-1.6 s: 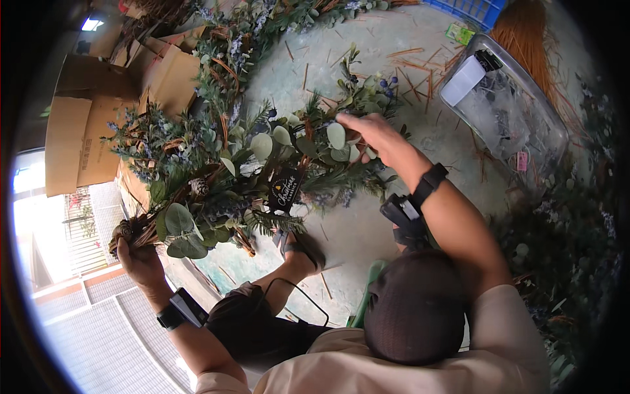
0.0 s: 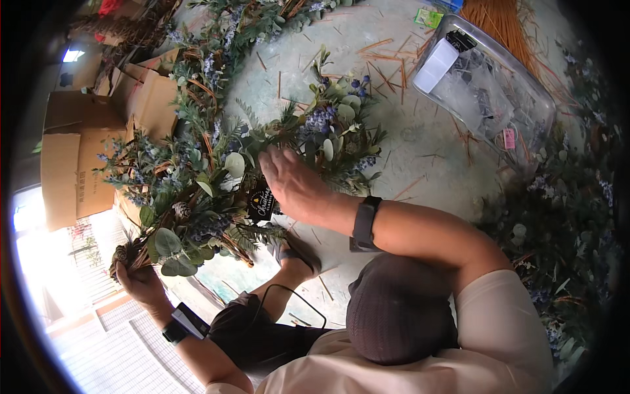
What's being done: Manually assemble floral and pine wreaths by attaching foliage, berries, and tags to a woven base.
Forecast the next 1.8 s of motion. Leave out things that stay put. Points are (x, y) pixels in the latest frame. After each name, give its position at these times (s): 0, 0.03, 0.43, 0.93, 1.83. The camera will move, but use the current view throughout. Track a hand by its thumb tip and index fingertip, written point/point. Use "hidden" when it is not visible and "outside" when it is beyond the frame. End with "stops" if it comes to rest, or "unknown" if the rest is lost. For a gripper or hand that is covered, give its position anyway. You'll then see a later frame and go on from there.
right hand: (284, 178)/(261, 153) (285, 177)/(262, 153) (331, 120)/(321, 116) (290, 156)/(291, 152) (315, 129)/(313, 131)

